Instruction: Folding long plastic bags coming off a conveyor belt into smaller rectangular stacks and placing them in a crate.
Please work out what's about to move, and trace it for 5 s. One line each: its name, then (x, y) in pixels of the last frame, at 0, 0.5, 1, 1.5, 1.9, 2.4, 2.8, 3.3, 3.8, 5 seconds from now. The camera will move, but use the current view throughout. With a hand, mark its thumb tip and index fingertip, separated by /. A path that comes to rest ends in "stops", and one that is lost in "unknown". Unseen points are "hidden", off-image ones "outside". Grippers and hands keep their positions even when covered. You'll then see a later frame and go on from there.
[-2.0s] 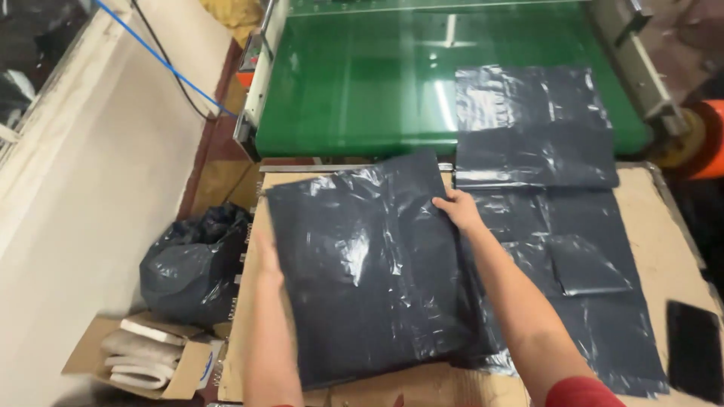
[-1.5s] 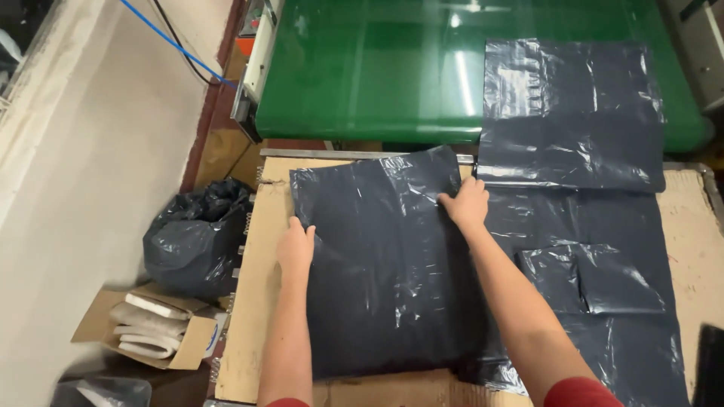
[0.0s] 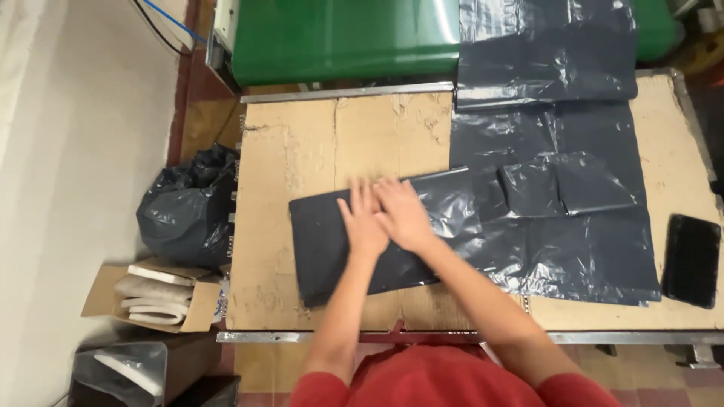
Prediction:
black plastic bag: (385, 235) (380, 234) (373, 253) (390, 238) (330, 249) stops
black plastic bag: (549, 141) (549, 141) (549, 141) (549, 141) (536, 144) (530, 138) (529, 140) (536, 139) (531, 133) (519, 214)
left hand: (383, 214)/(371, 188) (365, 277)/(340, 245) (370, 326)/(362, 326) (337, 237)/(332, 238) (403, 199)/(398, 187) (463, 196)/(459, 182) (476, 220)/(490, 200) (538, 298)/(544, 247) (490, 274)/(491, 242) (469, 119)/(448, 133)
right hand: (380, 214)/(381, 190) (372, 264)/(373, 226) (373, 331)/(367, 309) (442, 264)/(434, 265) (599, 185)/(623, 179) (633, 224)/(633, 218) (651, 237)/(635, 245) (612, 231)/(655, 233) (626, 180)/(639, 174) (633, 140)/(627, 153)

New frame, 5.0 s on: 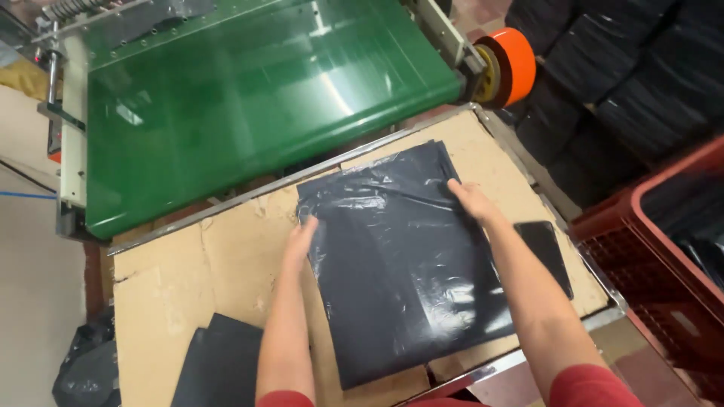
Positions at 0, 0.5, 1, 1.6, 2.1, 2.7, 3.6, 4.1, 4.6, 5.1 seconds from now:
black plastic bag: (226, 367) (226, 367) (226, 367) (226, 367) (226, 367) (226, 367) (226, 367) (226, 367) (226, 367) (255, 366)
black plastic bag: (405, 262) (397, 250) (401, 247) (406, 290) (410, 302) (415, 293) (433, 319) (456, 300) (461, 332) (397, 342)
left hand: (310, 206)/(307, 217) (342, 214)/(321, 202) (382, 238)/(373, 219) (303, 251)/(341, 250) (340, 291)/(323, 279) (403, 309)/(387, 275) (425, 318)/(423, 332) (408, 281)/(392, 276) (394, 351)/(387, 342) (176, 374)/(178, 373)
right hand: (446, 181)/(457, 186) (412, 218)/(411, 210) (419, 170)/(417, 132) (481, 287)/(475, 284) (463, 345)/(462, 314) (407, 292)/(418, 262) (448, 386)/(438, 377) (488, 336)/(480, 336) (465, 315)/(468, 299) (439, 331)/(443, 332)

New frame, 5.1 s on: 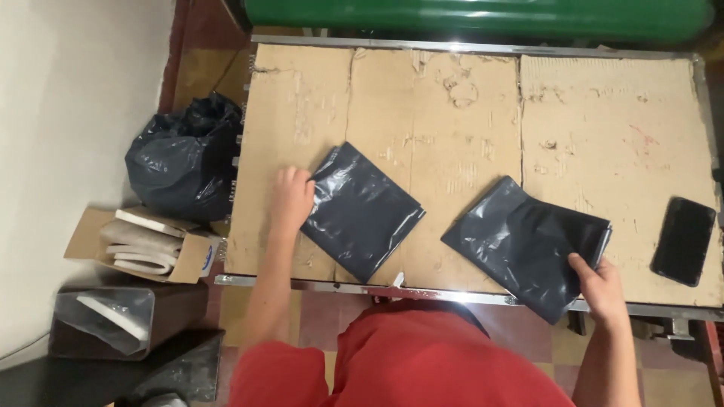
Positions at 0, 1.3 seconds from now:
black plastic bag: (527, 245) (363, 201)
left hand: (310, 180)/(308, 181) (348, 187)/(321, 159)
right hand: (573, 254)/(570, 258) (354, 292)/(342, 258)

